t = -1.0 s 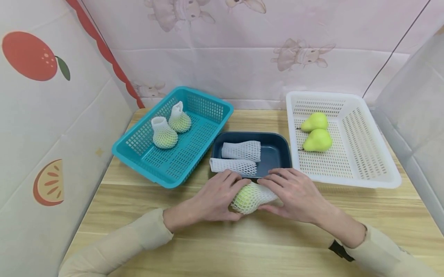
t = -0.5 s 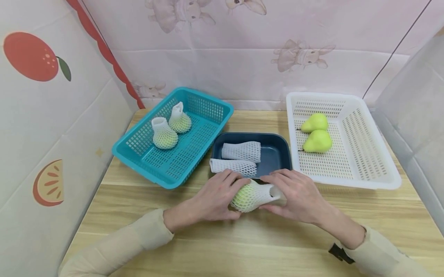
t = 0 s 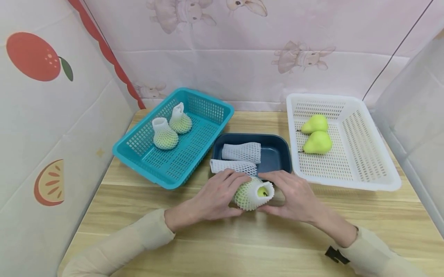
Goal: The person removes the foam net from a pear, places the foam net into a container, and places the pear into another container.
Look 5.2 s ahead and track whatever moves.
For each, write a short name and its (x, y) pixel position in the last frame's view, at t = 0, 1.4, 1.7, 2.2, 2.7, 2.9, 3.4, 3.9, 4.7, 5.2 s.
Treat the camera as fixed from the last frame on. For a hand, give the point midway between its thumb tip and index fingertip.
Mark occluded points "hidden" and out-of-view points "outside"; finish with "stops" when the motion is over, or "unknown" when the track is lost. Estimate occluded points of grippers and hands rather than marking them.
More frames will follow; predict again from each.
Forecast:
green pear: (251, 194) (258, 190) (255, 191) (256, 190) (254, 190) (254, 189) (250, 189) (250, 190) (255, 194) (260, 192)
left hand: (245, 195) (253, 192) (255, 188) (254, 188) (253, 188) (251, 187) (248, 187) (247, 189) (251, 192) (253, 190)
right hand: (255, 193) (257, 191) (254, 192) (256, 193) (254, 192) (259, 190) (269, 180) (261, 187) (258, 194) (262, 193)

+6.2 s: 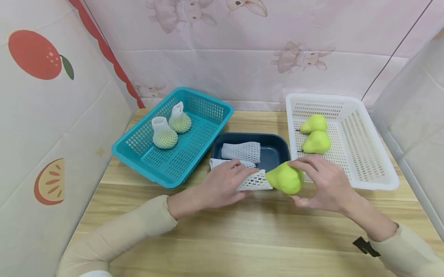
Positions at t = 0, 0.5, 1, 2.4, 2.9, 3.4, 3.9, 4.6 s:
green pear: (287, 178) (300, 173) (302, 174) (313, 160) (322, 150) (323, 146) (326, 152) (329, 157)
white foam net: (254, 180) (250, 161) (248, 149) (242, 155) stops
left hand: (251, 182) (245, 163) (241, 147) (233, 160) (229, 167) (229, 173) stops
right hand: (286, 179) (300, 173) (302, 173) (313, 160) (321, 150) (321, 149) (325, 154) (328, 158)

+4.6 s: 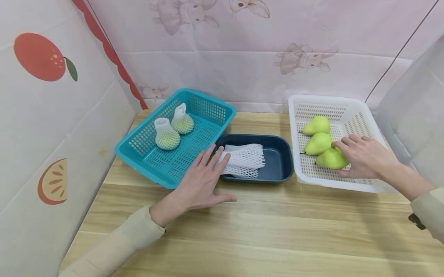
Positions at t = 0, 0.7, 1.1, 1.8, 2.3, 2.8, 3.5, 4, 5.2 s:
right hand: (331, 159) (337, 163) (336, 162) (334, 153) (322, 160) (313, 168) (303, 177) (294, 179) (292, 179)

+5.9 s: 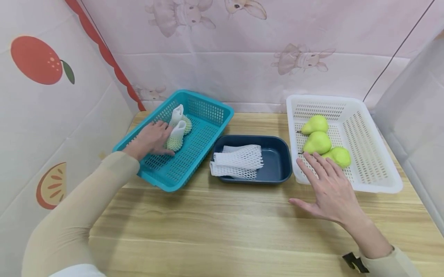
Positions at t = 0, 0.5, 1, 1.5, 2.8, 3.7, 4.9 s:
green pear: (175, 139) (176, 140) (177, 139) (180, 140) (201, 147) (220, 169) (239, 208)
white foam net: (176, 136) (178, 136) (179, 136) (182, 138) (203, 144) (221, 168) (240, 207)
left hand: (170, 142) (171, 142) (170, 141) (174, 142) (196, 146) (217, 167) (236, 207)

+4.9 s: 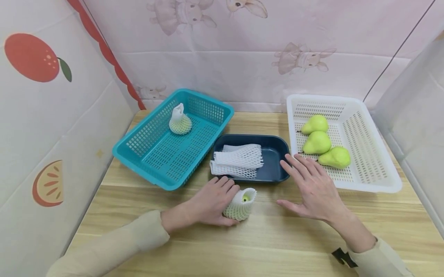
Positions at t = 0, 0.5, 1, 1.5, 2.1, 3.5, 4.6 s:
green pear: (239, 207) (240, 208) (240, 207) (243, 201) (252, 193) (262, 190) (259, 193)
white foam net: (240, 205) (241, 206) (240, 207) (243, 203) (250, 193) (256, 190) (256, 193)
left hand: (236, 206) (236, 206) (236, 206) (239, 201) (245, 193) (246, 197) (257, 191)
right hand: (276, 180) (276, 182) (275, 184) (271, 185) (261, 193) (262, 192) (257, 198)

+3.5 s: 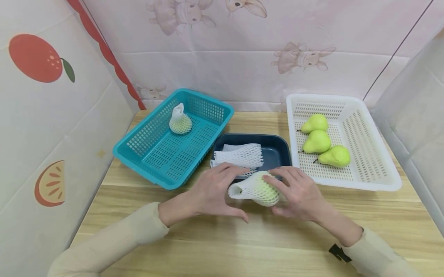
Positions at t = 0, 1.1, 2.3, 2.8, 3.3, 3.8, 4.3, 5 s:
green pear: (262, 189) (259, 192) (252, 189) (251, 188) (252, 190) (253, 192) (255, 191) (258, 190)
left hand: (246, 196) (257, 190) (250, 188) (249, 187) (250, 188) (251, 189) (253, 188) (254, 187)

